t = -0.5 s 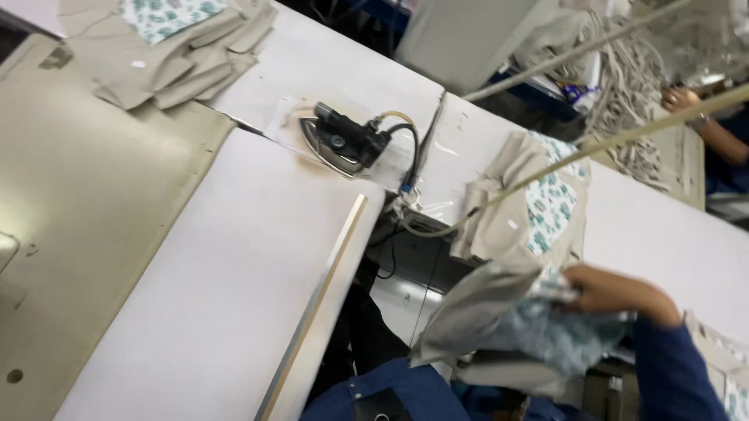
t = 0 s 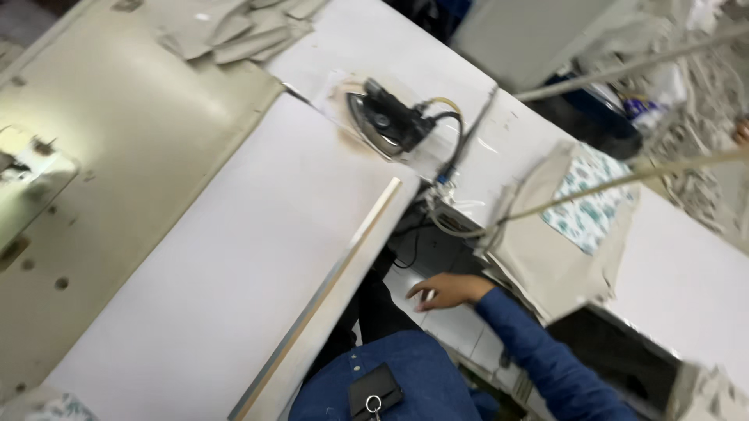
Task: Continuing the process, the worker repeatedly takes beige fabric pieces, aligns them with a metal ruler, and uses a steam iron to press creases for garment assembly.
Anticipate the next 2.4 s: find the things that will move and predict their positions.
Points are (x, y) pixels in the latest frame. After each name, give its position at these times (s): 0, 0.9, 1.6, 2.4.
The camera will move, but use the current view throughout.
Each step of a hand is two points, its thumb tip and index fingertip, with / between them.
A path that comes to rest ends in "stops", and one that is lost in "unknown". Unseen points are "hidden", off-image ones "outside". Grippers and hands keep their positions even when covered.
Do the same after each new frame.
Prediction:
beige shorts piece with leaf-print pockets: (49, 408) (163, 404) (234, 306) (73, 263)
right hand: (419, 316)/(414, 305) (227, 303)/(243, 297) (357, 239)/(360, 235) (265, 42)/(256, 33)

